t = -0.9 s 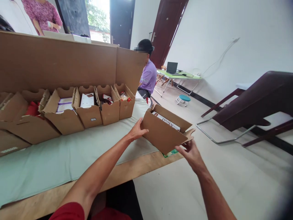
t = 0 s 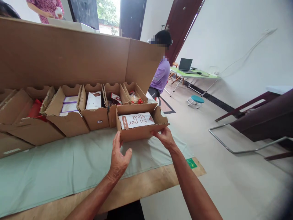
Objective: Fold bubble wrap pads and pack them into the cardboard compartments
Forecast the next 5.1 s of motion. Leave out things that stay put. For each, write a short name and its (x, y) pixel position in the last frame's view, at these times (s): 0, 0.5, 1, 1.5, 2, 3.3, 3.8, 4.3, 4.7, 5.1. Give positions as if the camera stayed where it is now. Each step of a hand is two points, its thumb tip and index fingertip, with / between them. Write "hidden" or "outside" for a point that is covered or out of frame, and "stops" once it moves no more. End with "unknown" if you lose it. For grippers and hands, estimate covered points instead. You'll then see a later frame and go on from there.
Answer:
cardboard bin with Super Meal box: (140, 123) (156, 121) (150, 125) (150, 124) (149, 125) (149, 116) stops
bubble wrap sheet: hidden hidden hidden hidden hidden outside outside hidden (45, 206) (81, 175)
left hand: (129, 148)/(120, 132) (142, 145)/(135, 126) (134, 149)/(130, 132) (136, 141)/(125, 119) (136, 141)/(125, 118) outside outside unknown
right hand: (150, 131)/(152, 123) (161, 127)/(165, 119) (165, 130)/(165, 119) (155, 124)/(143, 115) (153, 123)/(141, 115) unknown

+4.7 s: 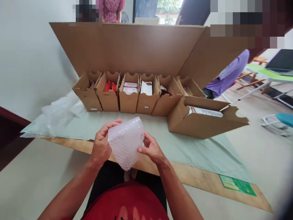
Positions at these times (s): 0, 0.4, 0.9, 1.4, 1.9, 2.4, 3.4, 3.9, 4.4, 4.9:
bubble wrap sheet: (126, 142) (139, 138) (137, 136) (135, 143) (136, 145) (142, 143) (146, 150) (153, 151) stops
left hand: (116, 130)/(117, 126) (113, 133)/(121, 132) (116, 140)/(121, 132) (118, 153)/(124, 151) (105, 141)/(108, 134) (111, 136)/(111, 130) (132, 166)/(141, 157) (135, 145)/(133, 148) (134, 142)/(133, 143) (134, 139)/(132, 140)
right hand: (137, 150)/(133, 133) (157, 139)/(156, 139) (155, 137)/(151, 138) (150, 155)/(147, 155) (150, 137)/(146, 133) (153, 136)/(151, 130) (156, 175)/(152, 172) (170, 172)/(171, 156) (171, 160)/(172, 153) (173, 160)/(175, 153)

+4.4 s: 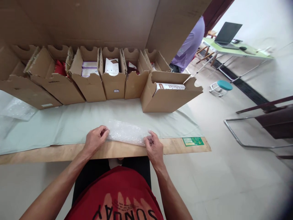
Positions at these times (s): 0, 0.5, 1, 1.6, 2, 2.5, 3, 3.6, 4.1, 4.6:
bubble wrap sheet: (128, 133) (130, 132) (129, 132) (130, 133) (130, 139) (125, 140) (124, 131) (124, 131) (123, 129) (123, 134)
left hand: (108, 131)/(108, 133) (109, 128)/(108, 129) (125, 141)/(128, 134) (124, 143)/(126, 138) (116, 138)/(121, 134) (117, 152)/(126, 147) (117, 141)/(120, 138) (114, 136)/(115, 129) (116, 139)/(115, 128) (116, 133)/(117, 132)
right hand: (146, 138)/(147, 131) (148, 137)/(150, 130) (147, 137)/(150, 129) (144, 133)/(145, 134) (137, 149)/(141, 137) (137, 150)/(138, 138) (130, 140)/(130, 137) (131, 138)/(132, 129) (127, 141)/(122, 138) (127, 135)/(126, 128)

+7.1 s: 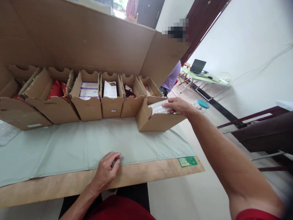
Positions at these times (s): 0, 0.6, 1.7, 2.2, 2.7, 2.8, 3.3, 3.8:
cardboard bin with Super Meal box: (159, 116) (159, 116) (159, 116) (165, 117) (164, 124) (160, 130) (133, 144) (132, 145)
bubble wrap sheet: (159, 108) (152, 106) hidden hidden (141, 123) (134, 130) (100, 145) (99, 146)
left hand: (117, 159)/(121, 155) (118, 159)/(122, 156) (127, 158)/(130, 153) (152, 128)/(139, 114) (151, 137)/(140, 123) (144, 146)/(133, 130) (113, 168)/(107, 152) (111, 169)/(105, 155)
right hand: (160, 106)/(166, 106) (150, 107)/(147, 108) (197, 126)/(195, 126) (176, 122)/(176, 114) (171, 135)/(171, 127) (166, 143)/(168, 133) (145, 161)/(151, 141) (141, 161)/(149, 142)

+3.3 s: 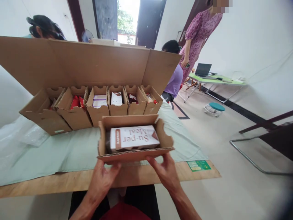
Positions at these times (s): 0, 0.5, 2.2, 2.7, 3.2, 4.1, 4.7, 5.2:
cardboard bin with Super Meal box: (135, 140) (134, 141) (149, 136) (172, 138) (176, 113) (167, 105) (163, 101) (163, 101)
bubble wrap sheet: (108, 142) (107, 144) (139, 149) hidden hidden hidden hidden hidden
left hand: (119, 160)/(115, 150) (118, 161)/(113, 153) (134, 162)/(126, 144) (157, 167)/(149, 146) (171, 136)/(163, 120) (153, 145)/(153, 138) (153, 145)/(153, 138) (145, 127)/(146, 118)
right hand: (147, 155)/(152, 139) (143, 157)/(151, 141) (168, 133)/(161, 127) unknown

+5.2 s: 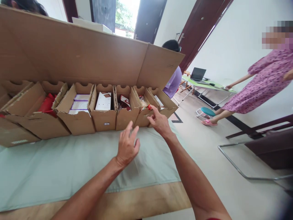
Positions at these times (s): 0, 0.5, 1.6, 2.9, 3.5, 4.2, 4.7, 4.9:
cardboard bin with red and gold snack packet: (145, 107) (143, 108) (180, 180) (102, 132) stops
bubble wrap sheet: hidden hidden hidden outside outside (81, 194) (82, 186) (84, 186)
left hand: (136, 139)/(138, 127) (118, 113)/(122, 109) (142, 169)/(144, 146) outside outside (62, 199)/(70, 197) (35, 198)/(73, 175) (65, 191)/(79, 173)
right hand: (148, 118)/(147, 107) (144, 114)/(143, 113) (193, 216)/(208, 192) (126, 154)/(128, 150) (126, 154)/(127, 150) (90, 196)/(100, 165) (111, 177)/(119, 154) (111, 184)/(121, 156)

